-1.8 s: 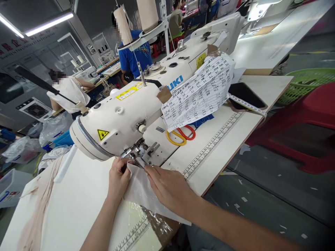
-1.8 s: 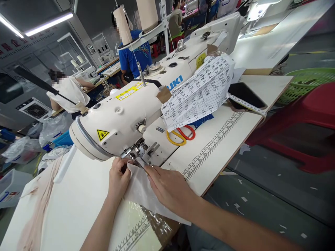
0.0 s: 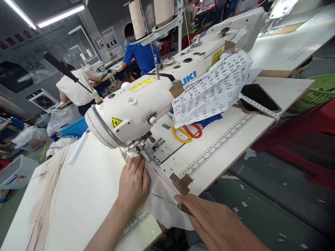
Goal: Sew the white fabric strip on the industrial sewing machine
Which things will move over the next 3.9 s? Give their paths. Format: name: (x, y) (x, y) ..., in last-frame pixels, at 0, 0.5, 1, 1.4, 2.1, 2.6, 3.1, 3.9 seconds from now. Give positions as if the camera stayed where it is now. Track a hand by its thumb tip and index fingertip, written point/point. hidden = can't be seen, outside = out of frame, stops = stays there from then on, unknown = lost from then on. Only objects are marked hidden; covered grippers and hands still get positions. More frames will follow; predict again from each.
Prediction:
white fabric strip: (162, 199) (161, 202) (162, 200) (164, 200) (165, 199) (158, 189) (152, 186) (162, 181)
wooden-handled awl: (178, 206) (176, 210) (176, 207) (174, 202) (169, 195) (162, 186) (161, 185) (177, 175)
left hand: (145, 168)/(147, 158) (143, 171)/(147, 159) (144, 171)/(146, 158) (146, 174)/(148, 160) (148, 178)/(149, 163) (143, 171)/(144, 157) (136, 169)/(142, 157) (150, 176)/(150, 164)
right hand: (196, 211)/(172, 204) (201, 219)/(172, 207) (196, 211)/(172, 204) (185, 208)/(171, 202) (188, 202)/(170, 198) (179, 195)/(163, 191) (177, 194)/(161, 188) (184, 180)/(174, 178)

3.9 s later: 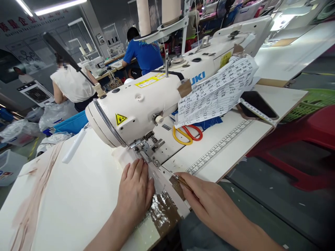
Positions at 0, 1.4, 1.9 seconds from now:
white fabric strip: (161, 183) (166, 185) (147, 170)
wooden-handled awl: (177, 178) (174, 175) (148, 171)
left hand: (149, 177)/(149, 165) (145, 174)/(146, 160) (141, 169)/(143, 158)
right hand: (185, 183)/(174, 180) (180, 181)/(168, 169) (152, 179)/(146, 178)

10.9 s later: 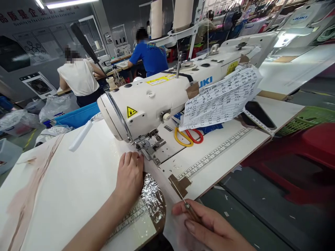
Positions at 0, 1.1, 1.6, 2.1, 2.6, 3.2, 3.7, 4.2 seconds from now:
white fabric strip: (169, 199) (165, 193) (168, 191) (182, 204) (176, 199) (149, 187) (163, 187) (156, 189)
wooden-handled awl: (187, 206) hidden hidden (237, 218) hidden hidden (169, 175) hidden
left hand: (136, 164)/(142, 155) (143, 166)/(144, 155) (144, 172)/(147, 159) (142, 167)/(143, 155) (141, 166)/(142, 155) (137, 155)/(140, 155) (139, 153)/(140, 155) (138, 152)/(140, 153)

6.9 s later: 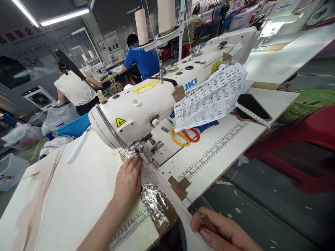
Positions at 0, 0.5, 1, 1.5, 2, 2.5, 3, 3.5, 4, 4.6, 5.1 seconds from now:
white fabric strip: (170, 195) (172, 197) (172, 200) (168, 203) (163, 203) (162, 201) (150, 204) (153, 195) (149, 190) stops
wooden-handled awl: hidden hidden (175, 192) (167, 183) (160, 176) (157, 173) (153, 193) (162, 182) (151, 167) stops
left hand: (135, 171)/(142, 160) (135, 173)/(142, 160) (134, 167)/(143, 161) (133, 167)/(143, 160) (134, 169)/(142, 164) (134, 170)/(141, 159) (137, 167)/(141, 159) (134, 157)/(135, 159) stops

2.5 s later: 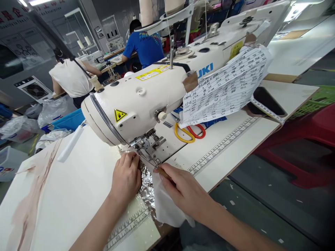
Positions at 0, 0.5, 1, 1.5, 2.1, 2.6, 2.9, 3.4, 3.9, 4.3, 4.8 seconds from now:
white fabric strip: (164, 201) (152, 204) (154, 194) (150, 188) (150, 188) (149, 188) (149, 188) (158, 196) (163, 197) (163, 196) (165, 201)
wooden-handled awl: (160, 171) (156, 195) (165, 181) (153, 164) (151, 164) (150, 163) (151, 163) (166, 182) (184, 213) (182, 208) (176, 199)
left hand: (134, 167)/(142, 156) (138, 163)/(141, 155) (134, 153)/(136, 155) (135, 152)/(136, 155) (135, 152)/(136, 155) (136, 152)/(135, 154) (136, 152)/(135, 156) (131, 161)/(143, 157) (136, 169)/(146, 157) (137, 170)/(146, 156) (146, 174)/(149, 159)
right hand: (163, 174)/(160, 180) (158, 200)/(144, 194) (167, 186)/(159, 180) (156, 168)/(151, 164) (156, 167)/(151, 164) (158, 168)/(150, 162) (158, 169)/(151, 164) (172, 186)/(163, 181) (204, 216)/(183, 214) (202, 214)/(180, 206) (199, 209)/(177, 200)

